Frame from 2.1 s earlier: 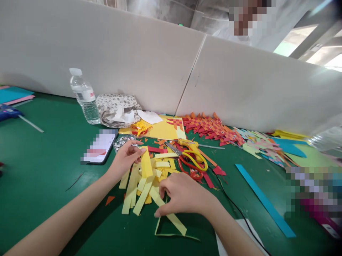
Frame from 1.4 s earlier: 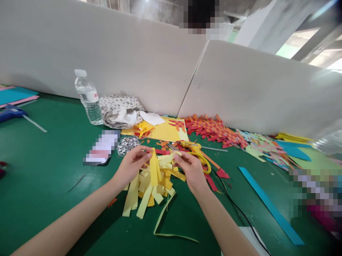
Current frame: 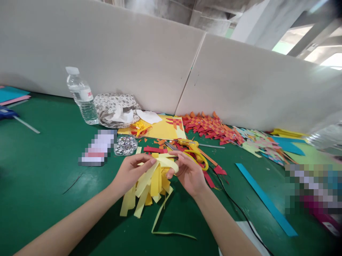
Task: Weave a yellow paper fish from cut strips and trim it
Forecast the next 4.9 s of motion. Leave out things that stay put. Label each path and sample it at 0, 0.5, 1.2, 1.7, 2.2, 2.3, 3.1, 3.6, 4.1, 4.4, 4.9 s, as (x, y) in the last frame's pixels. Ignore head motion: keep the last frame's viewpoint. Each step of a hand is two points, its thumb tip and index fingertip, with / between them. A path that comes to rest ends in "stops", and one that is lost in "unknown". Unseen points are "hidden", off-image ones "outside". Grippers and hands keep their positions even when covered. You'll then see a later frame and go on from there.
woven yellow paper strip piece: (155, 175) (155, 172) (154, 165) (155, 171) stops
pale yellow paper strip: (162, 163) (164, 165) (166, 163) (163, 167) (166, 166) (166, 166) (166, 169) stops
left hand: (155, 160)/(154, 164) (157, 164)/(159, 169) (152, 158)/(153, 147) (157, 167)/(159, 170) (155, 164)/(156, 169) (156, 164)/(157, 169) (156, 166)/(157, 170) (156, 163)/(156, 168) (154, 161)/(156, 167) (156, 166)/(158, 170) (155, 166)/(157, 171)
right hand: (180, 155)/(170, 154) (164, 163)/(165, 165) (163, 166)/(161, 162) (159, 171)/(165, 160) stops

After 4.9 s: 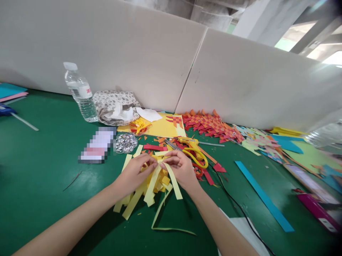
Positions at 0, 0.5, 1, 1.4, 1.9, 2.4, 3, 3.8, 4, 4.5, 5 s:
woven yellow paper strip piece: (156, 171) (155, 169) (155, 169) (152, 163) (158, 164) (159, 165) (158, 163) (157, 164) (158, 161) stops
left hand: (156, 163)/(157, 168) (153, 159)/(155, 165) (156, 165)/(159, 167) (151, 154)/(152, 153) (157, 158)/(160, 153) (156, 163)/(159, 152) (156, 159)/(157, 149) (158, 162)/(156, 152) (158, 162)/(155, 155) (157, 161)/(154, 155) (154, 159)/(153, 157)
right hand: (160, 166)/(166, 157) (160, 166)/(167, 157) (157, 171)/(164, 159) (161, 165)/(167, 162) (168, 158)/(173, 158) (166, 159)/(171, 158) (162, 164)/(162, 159) (163, 164)/(158, 162) (166, 161)/(163, 161) (161, 164)/(160, 160) (163, 161)/(162, 161)

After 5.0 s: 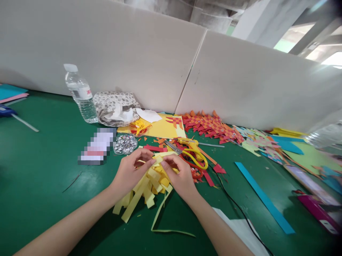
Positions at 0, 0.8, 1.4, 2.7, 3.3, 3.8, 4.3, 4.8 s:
woven yellow paper strip piece: (158, 163) (158, 163) (158, 164) (157, 167) (135, 152) (138, 154) (140, 155) (138, 153)
pale yellow paper strip: hidden hidden hidden hidden (156, 179) (183, 141) (182, 156) (175, 153)
left hand: (154, 160)/(153, 158) (156, 162)/(156, 155) (155, 163)/(162, 158) (157, 164)/(157, 163) (136, 142)/(133, 144) (139, 144)/(137, 146) (143, 146)/(141, 149) (140, 143)/(138, 145)
right hand: (163, 162)/(162, 162) (166, 159)/(163, 161) (164, 159)/(162, 161) (159, 165)/(159, 166) (153, 176)/(159, 173) (186, 149)/(183, 149) (184, 150)/(188, 145) (182, 157)/(180, 147)

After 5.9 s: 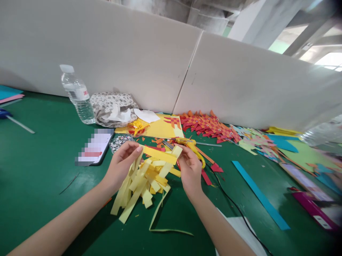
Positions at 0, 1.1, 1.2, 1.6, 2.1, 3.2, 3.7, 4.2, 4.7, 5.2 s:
woven yellow paper strip piece: (141, 155) (139, 154) (139, 154) (141, 156) (143, 155) (156, 168) stops
pale yellow paper strip: (171, 161) (173, 163) (172, 163) (168, 163) (159, 177) hidden hidden hidden hidden hidden
left hand: (143, 148)/(141, 149) (139, 146)/(137, 148) (140, 146)/(137, 147) (143, 148)/(140, 150) (142, 147)/(140, 149) (149, 163)/(149, 164) stops
right hand: (178, 152)/(176, 146) (180, 153)/(178, 147) (180, 153)/(177, 147) (178, 154)/(175, 147) (171, 160)/(167, 150) (163, 165)/(161, 163) (163, 164)/(162, 163) (162, 165)/(160, 163) stops

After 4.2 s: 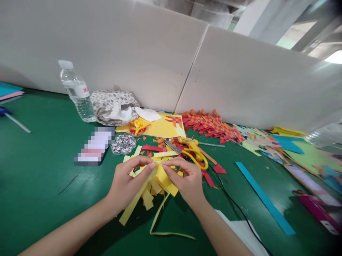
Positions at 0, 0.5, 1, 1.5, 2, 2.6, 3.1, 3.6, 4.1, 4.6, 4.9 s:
woven yellow paper strip piece: (159, 171) (159, 170) (158, 170) (157, 167) (157, 166) (155, 170) (136, 153) (138, 153) (137, 153) (141, 157) (144, 160)
pale yellow paper strip: (130, 207) (130, 207) (130, 207) (130, 207) (130, 207) (130, 207) (130, 207) (133, 204) (157, 159) (173, 161) (172, 163)
left hand: (153, 165)/(153, 167) (152, 163)/(153, 164) (153, 164)/(153, 165) (157, 167)/(154, 162) (157, 166)/(154, 159) (159, 169)/(151, 176) (134, 144)/(135, 143) (136, 146)/(136, 146) (135, 146)/(136, 145) (146, 151)/(143, 153) (148, 154)/(146, 157)
right hand: (164, 167)/(162, 165) (164, 166)/(163, 166) (163, 166)/(161, 166) (161, 166)/(161, 162) (162, 165)/(162, 160) (160, 168)/(161, 161) (148, 191)/(153, 178) (147, 185)/(147, 182) (169, 156)/(170, 157) (180, 149)/(177, 148) (179, 151)/(175, 149)

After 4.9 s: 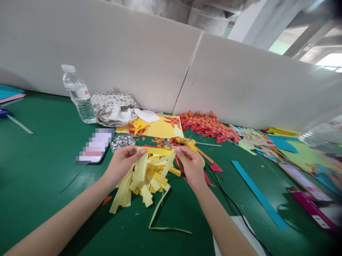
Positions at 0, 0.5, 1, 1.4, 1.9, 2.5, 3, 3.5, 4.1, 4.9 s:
woven yellow paper strip piece: (143, 159) (147, 161) (149, 161) (153, 166) (154, 166) (156, 166) (157, 166) stops
pale yellow paper strip: (169, 159) (167, 162) (164, 161) (165, 173) (160, 173) stops
left hand: (147, 152)/(145, 156) (148, 155)/(146, 159) (150, 156)/(149, 161) (154, 161)/(152, 164) (156, 161)/(151, 166) (154, 162)/(153, 165) (156, 164)/(153, 166) (157, 166)/(156, 162) (157, 165)/(157, 165) (157, 165)/(156, 166)
right hand: (176, 149)/(173, 148) (172, 152)/(170, 150) (169, 157)/(170, 154) (171, 158)/(173, 154) (162, 161)/(166, 156) (163, 161)/(167, 156) (162, 162)/(167, 158) (162, 163)/(167, 158) (162, 162)/(167, 157) (161, 161)/(164, 160)

